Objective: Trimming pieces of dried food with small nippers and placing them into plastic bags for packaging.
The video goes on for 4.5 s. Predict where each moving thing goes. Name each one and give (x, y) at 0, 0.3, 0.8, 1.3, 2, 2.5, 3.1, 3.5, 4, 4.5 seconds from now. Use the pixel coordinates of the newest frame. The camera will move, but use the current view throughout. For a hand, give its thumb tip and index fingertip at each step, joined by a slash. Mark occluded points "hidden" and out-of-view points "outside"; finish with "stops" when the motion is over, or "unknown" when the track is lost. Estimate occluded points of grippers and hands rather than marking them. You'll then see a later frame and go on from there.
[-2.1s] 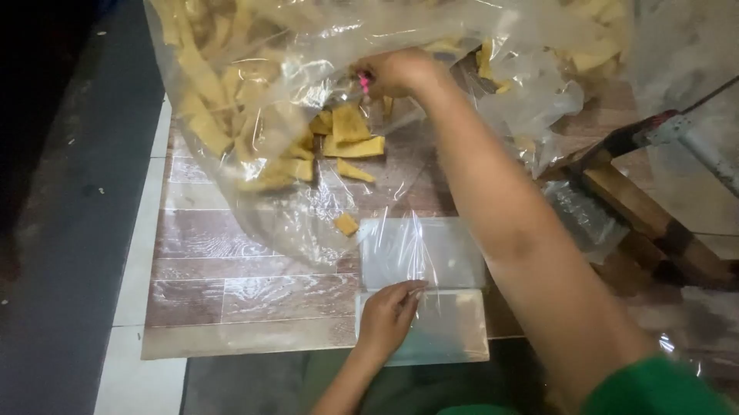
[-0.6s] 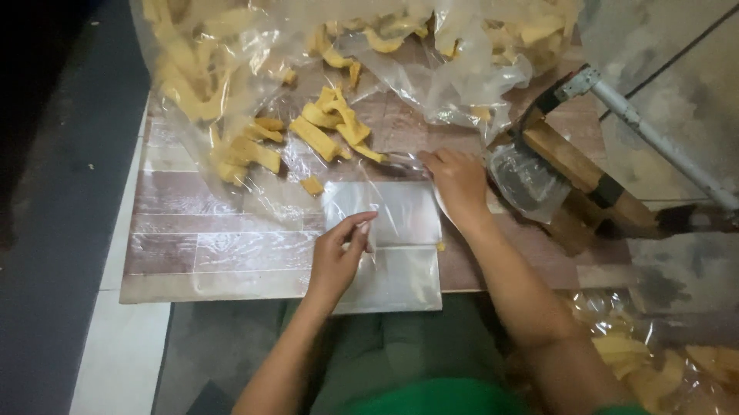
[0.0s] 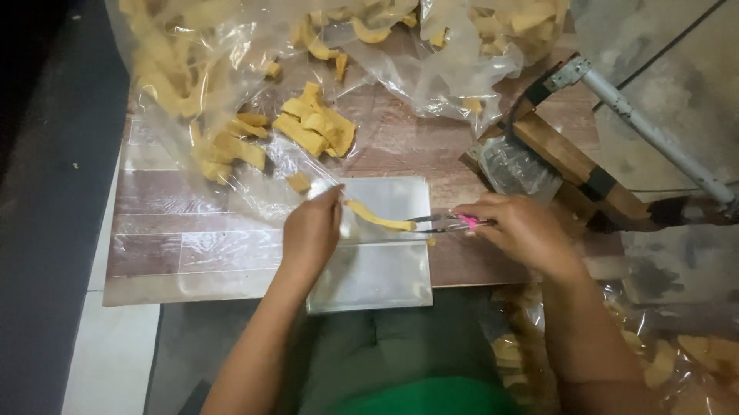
metal tongs with pink band: (445, 222) (406, 219) (346, 142) (330, 148) (386, 169) (435, 234) (426, 243) (430, 232) (368, 153) (344, 127)
small clear plastic bag: (352, 210) (353, 215) (341, 210) (341, 210) (340, 208) (347, 209) (361, 208) (365, 223) (291, 204) (312, 222)
long yellow dried food strip: (379, 217) (353, 213) (341, 209) (341, 209) (340, 207) (331, 198) (347, 187) (305, 190) (257, 193) (286, 207)
wide yellow dried food strip: (300, 134) (300, 134) (300, 134) (300, 134) (300, 134) (365, 206) (375, 212) (375, 221) (308, 201) (311, 211)
left hand: (337, 206)/(341, 189) (344, 209)/(353, 200) (331, 208)/(341, 200) (334, 207)/(342, 198) (334, 208)/(342, 199) (332, 206)/(339, 196) (402, 249)/(416, 232) (365, 246)/(373, 194) (279, 200)/(270, 194) (325, 217)/(301, 200)
right hand: (478, 235)/(457, 215) (442, 217)/(428, 213) (366, 143)/(361, 142) (351, 147)/(339, 142) (399, 191)/(395, 164) (445, 251)/(440, 229) (438, 264)/(434, 239) (456, 250)/(438, 226) (391, 184)/(383, 146) (363, 144)/(358, 117)

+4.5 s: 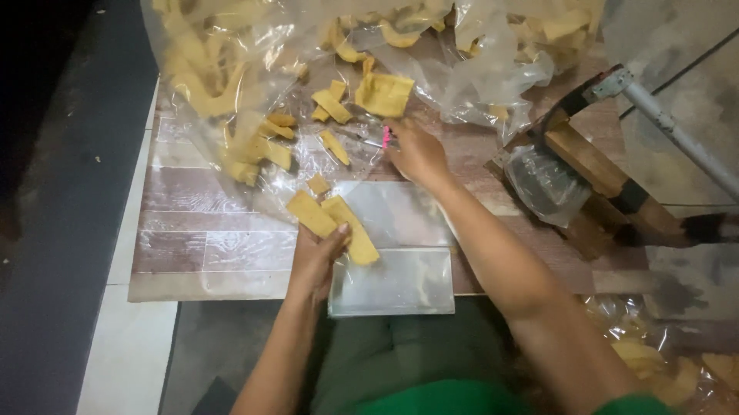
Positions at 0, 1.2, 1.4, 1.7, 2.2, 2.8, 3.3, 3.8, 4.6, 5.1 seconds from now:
metal tongs with pink band: (372, 135) (493, 203) (469, 220) (490, 212) (496, 231) (585, 263) stops
small clear plastic bag: (337, 231) (361, 277) (377, 273) (396, 249) (415, 249) (458, 259) (497, 262) (517, 257) (527, 263) (543, 249)
long yellow dried food strip: (312, 214) (354, 299) (373, 294) hidden hidden hidden hidden hidden hidden hidden
wide yellow dried food strip: (351, 231) (381, 275) (400, 279) (435, 256) hidden hidden hidden hidden hidden hidden
short yellow dried food strip: (331, 106) (429, 236) (410, 249) (438, 218) (425, 235) (469, 242) (515, 242) (532, 246) (556, 252) (579, 248)
left hand: (351, 226)/(327, 207) (360, 283)/(371, 242) (380, 275)/(387, 237) (394, 260)/(398, 216) (429, 272)/(414, 230) (465, 277)/(459, 237) (498, 254)/(495, 217) (516, 243)/(511, 248) (529, 226)/(528, 202) (541, 225)/(552, 224)
right hand: (390, 152)/(387, 126) (522, 203)/(486, 182) (493, 222)/(462, 202) (504, 223)/(485, 198) (522, 255)/(504, 216) (481, 253)/(481, 241) (536, 238)/(532, 234) (525, 240)/(527, 242) (590, 241)/(587, 224) (581, 255)/(580, 251)

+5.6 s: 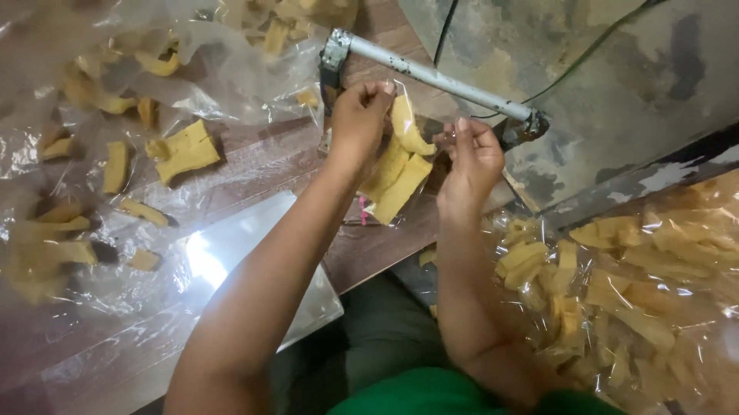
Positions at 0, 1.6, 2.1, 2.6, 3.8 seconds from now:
small clear plastic bag: (398, 159) (366, 258) (571, 216) hidden hidden
left hand: (392, 86)/(395, 93) (399, 282)/(370, 235) (453, 278)/(431, 211) (371, 273)/(366, 249) (264, 276)/(255, 262)
right hand: (465, 121)/(461, 127) (376, 277)/(410, 225) (583, 227)/(579, 225) (572, 222)/(577, 222) (278, 255)/(281, 254)

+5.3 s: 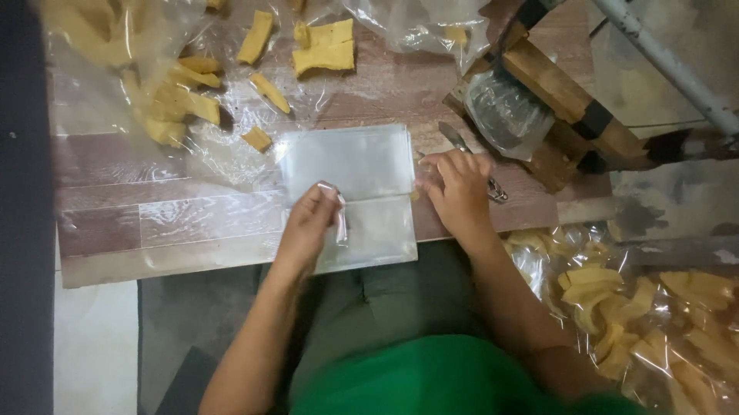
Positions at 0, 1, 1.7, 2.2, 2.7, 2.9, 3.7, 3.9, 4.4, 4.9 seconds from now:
small clear plastic bag: (367, 207) (387, 252) (426, 240) (543, 183) (656, 116) (657, 115) (633, 139) (540, 202) (404, 222) (361, 226)
left hand: (330, 192)/(343, 202) (378, 230)/(391, 207) (413, 251)/(430, 243) (526, 137)/(517, 149) (609, 71)/(608, 80) (613, 67)/(614, 77) (587, 101)/(585, 109) (523, 185)/(528, 184) (401, 230)/(387, 237) (339, 228)/(352, 212)
right hand: (413, 186)/(421, 176) (423, 216)/(406, 210) (465, 235)/(456, 204) (581, 219)/(586, 209) outside outside outside (582, 171)/(610, 165) (403, 249)/(423, 221) (427, 207)/(426, 178)

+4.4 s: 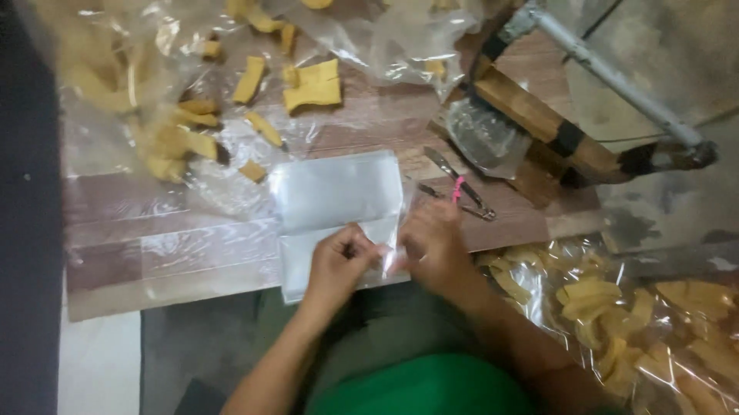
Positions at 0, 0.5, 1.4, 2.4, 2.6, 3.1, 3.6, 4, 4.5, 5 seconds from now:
metal tongs with pink band: (457, 188) (457, 188) (231, 131) (404, 223) (367, 231) (244, 131) (359, 159) (444, 230) (435, 223) (414, 223)
small clear plastic bag: (390, 244) (347, 251) (300, 237) (339, 243) (332, 238) (301, 236) (311, 230) (333, 218) (338, 214) (329, 212)
curled yellow dried food strip: (196, 144) (196, 144) (195, 139) (354, 249) (336, 240) (309, 235) (319, 228) (322, 203) (324, 212) (309, 216)
curved yellow dried food strip: hidden hidden hidden (189, 126) (189, 126) (189, 126) (269, 149) (367, 222) (360, 217) (347, 210)
left hand: (387, 252)/(375, 260) (326, 254)/(338, 238) (290, 241)/(292, 224) (331, 242)/(339, 230) (318, 231)/(329, 218) (284, 229)/(290, 212) (295, 223)/(301, 205) (324, 214)/(329, 196) (359, 228)/(362, 209) (335, 220)/(346, 193)
right hand: (387, 271)/(406, 243) (414, 228)/(411, 200) (252, 122)/(252, 125) (440, 219)/(420, 209) (404, 229)/(394, 222) (267, 123)/(261, 118) (383, 173)/(372, 154) (464, 242)/(452, 224) (459, 243)/(451, 221) (447, 239)/(435, 218)

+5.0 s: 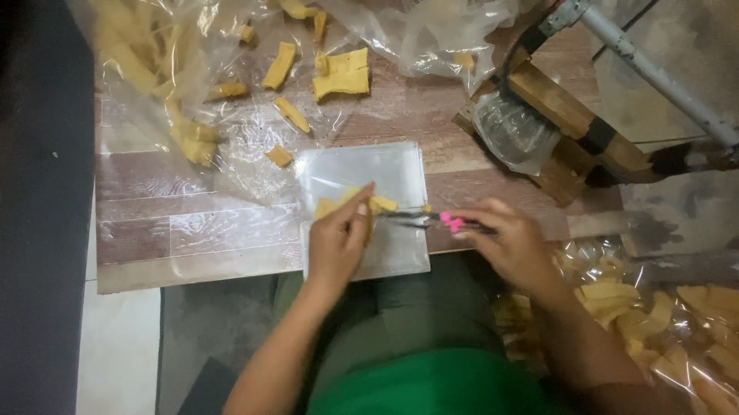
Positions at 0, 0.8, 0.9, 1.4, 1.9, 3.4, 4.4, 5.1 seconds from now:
metal tongs with pink band: (436, 219) (420, 224) (419, 211) (362, 87) (293, 64) (460, 225) (495, 181) (495, 181)
small clear plastic bag: (352, 204) (345, 207) (331, 196) (291, 181) (292, 179) (383, 240) (429, 243) (475, 217)
curled yellow dried food strip: (329, 207) (304, 192) (301, 190) (287, 181) (294, 191) hidden hidden hidden
flat yellow dried food strip: (279, 65) (279, 65) (279, 65) (279, 65) (279, 65) (394, 225) (436, 228) hidden
left hand: (359, 212)/(370, 185) (365, 214)/(378, 188) (366, 218)/(360, 177) (299, 195)/(275, 173) (253, 183)/(284, 164) (368, 267)/(375, 203) (441, 265)/(426, 210) (464, 194)/(476, 188)
right hand: (470, 236)/(458, 214) (463, 230)/(451, 213) (459, 218)/(445, 205) (392, 115)/(385, 81) (318, 70)/(315, 53) (485, 239)/(474, 225) (440, 239)/(446, 212) (511, 201)/(520, 189)

